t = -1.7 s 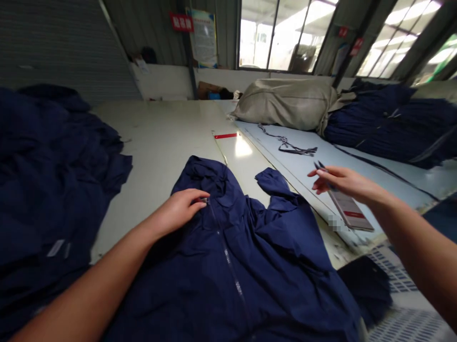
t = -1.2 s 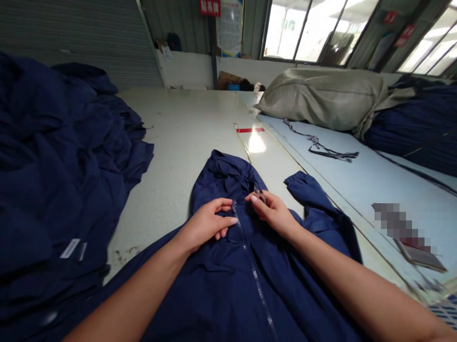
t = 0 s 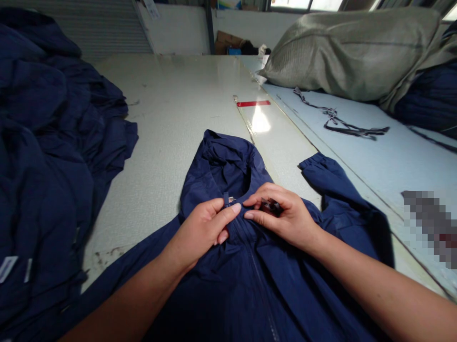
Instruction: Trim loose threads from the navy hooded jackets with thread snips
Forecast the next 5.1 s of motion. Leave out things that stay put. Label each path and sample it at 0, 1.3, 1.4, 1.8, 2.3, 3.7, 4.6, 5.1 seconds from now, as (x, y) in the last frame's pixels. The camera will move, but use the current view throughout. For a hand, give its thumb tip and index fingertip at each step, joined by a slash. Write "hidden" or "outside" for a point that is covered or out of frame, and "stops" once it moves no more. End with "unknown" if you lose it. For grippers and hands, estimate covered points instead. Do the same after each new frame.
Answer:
metal thread snips: (269, 206) (259, 214) (259, 214) (258, 216) (258, 217) (277, 197) (262, 203) (261, 204)
left hand: (245, 204)/(240, 218) (237, 203)/(235, 222) (236, 202)/(234, 223) (236, 202)/(233, 226) (239, 203)/(235, 228) (243, 220)/(244, 218) (245, 213)/(247, 211) (245, 213)/(247, 209)
right hand: (245, 215)/(245, 211) (248, 225)/(246, 212) (248, 224)/(246, 213) (248, 224)/(247, 215) (248, 224)/(246, 218) (252, 201)/(252, 207) (252, 211)/(255, 205) (253, 211)/(254, 207)

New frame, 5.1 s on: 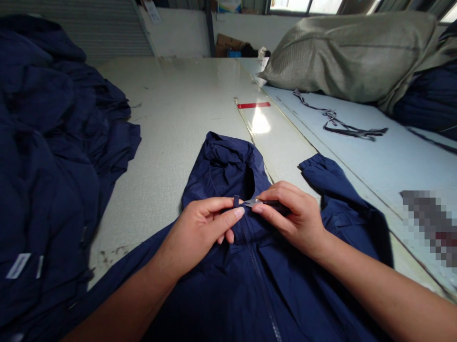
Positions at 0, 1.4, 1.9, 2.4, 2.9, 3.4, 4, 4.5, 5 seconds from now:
navy hooded jacket: (254, 262) (255, 265) (260, 272) (259, 269) (251, 264) (252, 264) (252, 265) (259, 266) (256, 267)
metal thread snips: (261, 203) (276, 203) (280, 195) (276, 205) (265, 204) (263, 208) (263, 208) (276, 189) (276, 188)
left hand: (247, 211)/(248, 208) (246, 220)/(247, 215) (239, 224)/(253, 228) (247, 220)/(243, 209) (237, 213)/(238, 214) (238, 216)/(240, 219) (239, 215)/(240, 218) (234, 212)/(236, 198) (222, 200)/(230, 197)
right hand: (254, 209)/(255, 206) (255, 208)/(258, 211) (258, 207)/(255, 197) (254, 215)/(253, 207) (256, 211)/(259, 210) (253, 213)/(256, 211) (254, 211)/(258, 212) (258, 196)/(260, 201) (258, 197)/(261, 200)

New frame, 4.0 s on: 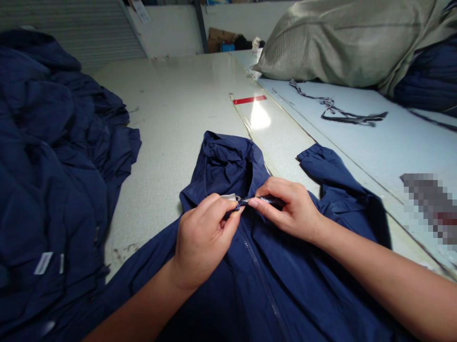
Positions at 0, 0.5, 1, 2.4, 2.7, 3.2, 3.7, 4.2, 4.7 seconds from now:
navy hooded jacket: (251, 253) (258, 254) (255, 254) (278, 306) (281, 310) (287, 318) (284, 318) stops
metal thread snips: (260, 200) (271, 181) (272, 180) (320, 299) (325, 299) (307, 293) (267, 231) (339, 185) (293, 200)
left hand: (237, 209)/(239, 211) (232, 206)/(234, 193) (220, 195)/(228, 192) (223, 313)/(234, 295) (217, 295)/(213, 286) (243, 271)/(243, 268) (252, 282)/(248, 281) (248, 285)/(244, 276) (248, 284)/(246, 277)
right hand: (251, 203)/(256, 204) (254, 189)/(257, 194) (255, 190)/(259, 193) (322, 292)/(297, 272) (318, 293)/(297, 275) (314, 289)/(292, 279) (271, 233)/(264, 228) (313, 190)/(316, 194) (268, 214)/(275, 213)

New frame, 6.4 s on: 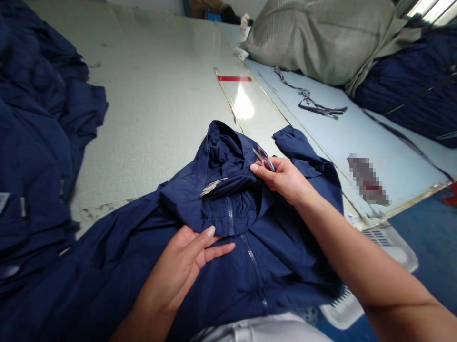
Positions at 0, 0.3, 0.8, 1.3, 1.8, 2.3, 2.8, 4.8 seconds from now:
metal thread snips: (264, 159) (264, 165) (266, 167) (263, 171) (260, 176) (258, 171) (261, 178) (279, 178)
left hand: (221, 227)/(220, 220) (215, 229)/(218, 229) (236, 193)/(244, 192) (230, 197)/(237, 204) (230, 200)/(238, 207) (236, 195)/(238, 196) (234, 188)/(234, 193) unknown
right hand: (247, 166)/(260, 175) (246, 172)/(249, 177) (248, 175)/(250, 180) (246, 184)/(247, 183) (243, 186)/(242, 188) (243, 180)/(245, 184) (243, 189)/(240, 183) (271, 182)/(271, 175)

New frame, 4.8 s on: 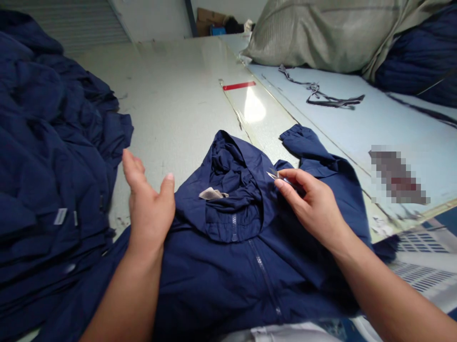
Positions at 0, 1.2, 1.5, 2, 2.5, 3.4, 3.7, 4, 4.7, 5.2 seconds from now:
navy hooded jacket: (254, 250) (255, 247) (251, 244) (248, 240) (247, 242) (242, 240) stops
metal thread snips: (283, 181) (272, 197) (279, 198) (272, 256) (269, 214) (252, 226) (251, 226) (248, 227) stops
right hand: (274, 186)/(275, 179) (261, 202)/(255, 201) (263, 205)/(261, 206) (263, 258)/(257, 262) (256, 223)/(252, 216) (243, 231)/(246, 225) (242, 233)/(245, 227) stops

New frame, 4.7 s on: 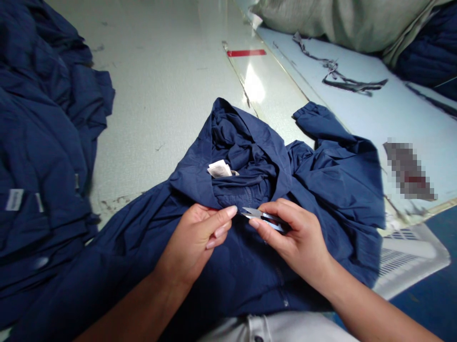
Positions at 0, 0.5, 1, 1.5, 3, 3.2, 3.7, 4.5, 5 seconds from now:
navy hooded jacket: (258, 235) (258, 235) (259, 236) (261, 236) (277, 232) (277, 231) (279, 232) (276, 233) (275, 234)
metal thread snips: (262, 218) (261, 217) (262, 217) (279, 212) (286, 223) (284, 222) (285, 220) (280, 216) (279, 215)
left hand: (247, 212)/(226, 224) (245, 211)/(224, 226) (243, 212)/(223, 230) (243, 207)/(232, 216) (272, 207)/(267, 230) (274, 208)/(272, 228) (273, 212)/(279, 226) (272, 208)/(270, 220) (269, 206)/(270, 214)
right hand: (253, 224)/(255, 220) (253, 223)/(255, 220) (254, 224)/(255, 218) (268, 214)/(269, 213) (281, 229)/(278, 225) (281, 227)/(277, 224) (279, 225)/(278, 222) (278, 222)/(273, 219) (275, 221)/(271, 218)

